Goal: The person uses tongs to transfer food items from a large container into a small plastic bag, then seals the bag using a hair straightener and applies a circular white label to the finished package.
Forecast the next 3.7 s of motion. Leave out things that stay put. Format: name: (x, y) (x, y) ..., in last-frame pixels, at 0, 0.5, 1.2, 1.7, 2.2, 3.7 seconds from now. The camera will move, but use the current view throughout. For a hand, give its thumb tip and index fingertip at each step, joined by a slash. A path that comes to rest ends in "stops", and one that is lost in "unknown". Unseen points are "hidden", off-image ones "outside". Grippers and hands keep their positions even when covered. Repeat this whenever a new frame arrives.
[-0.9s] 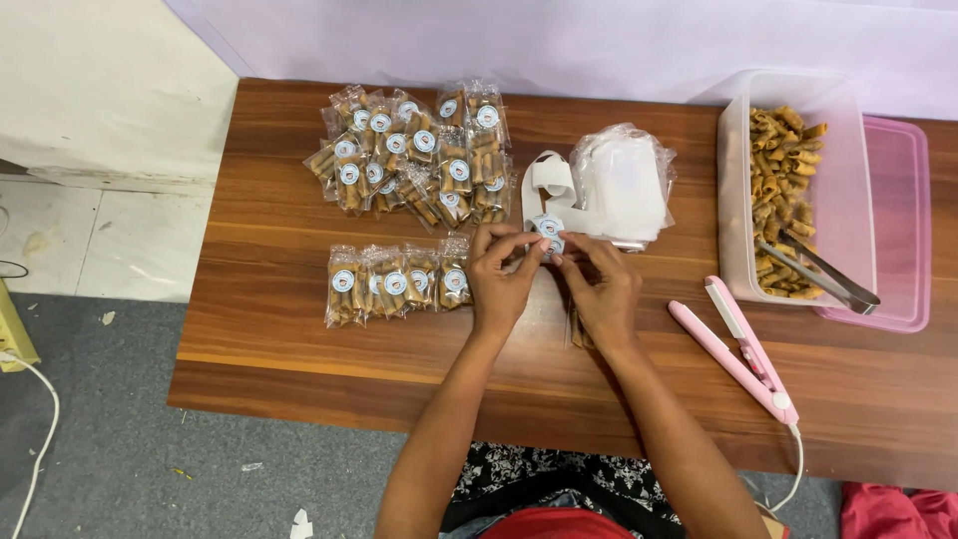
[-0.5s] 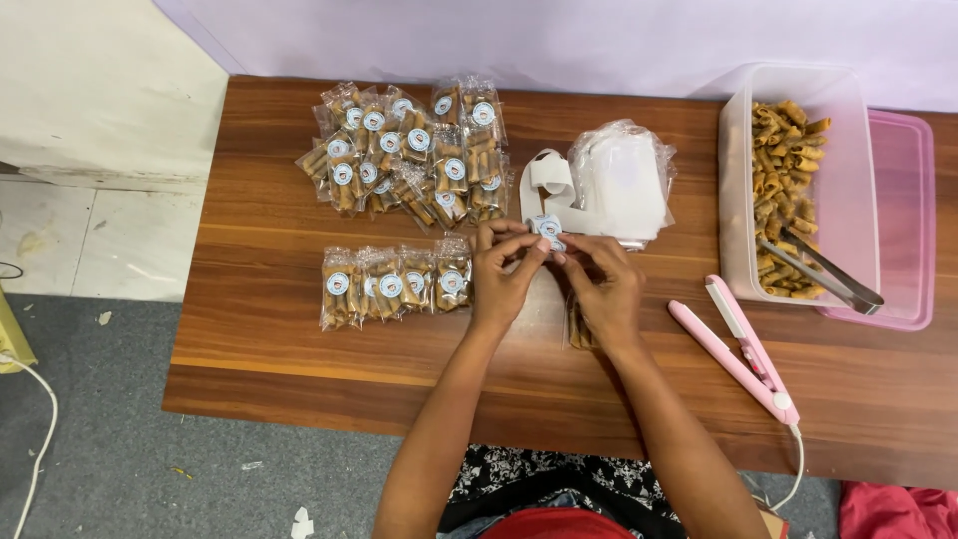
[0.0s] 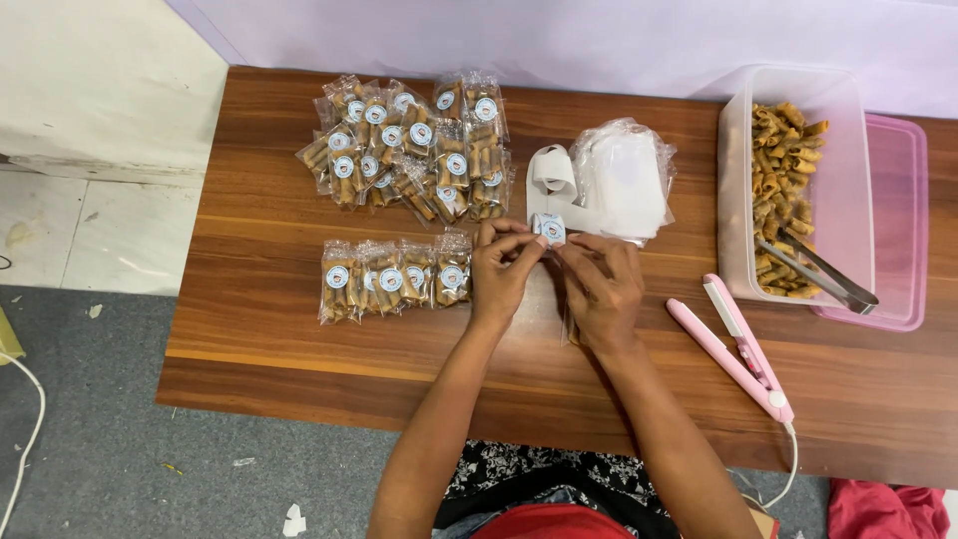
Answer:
roll of round labels on white backing: (545, 232) (547, 237) (529, 213) stops
circular white label: (555, 235) (596, 240) (608, 239) (625, 277) (589, 322) (584, 322)
left hand: (545, 242)/(544, 239) (539, 240)/(536, 235) (538, 241)/(547, 226) (559, 291)/(555, 275) (564, 317)/(563, 305) (575, 325)/(564, 309)
right hand: (564, 254)/(558, 249) (593, 256)/(597, 252) (616, 247)/(626, 243) (638, 271)/(645, 269) (598, 320)/(598, 314) (595, 332)/(597, 320)

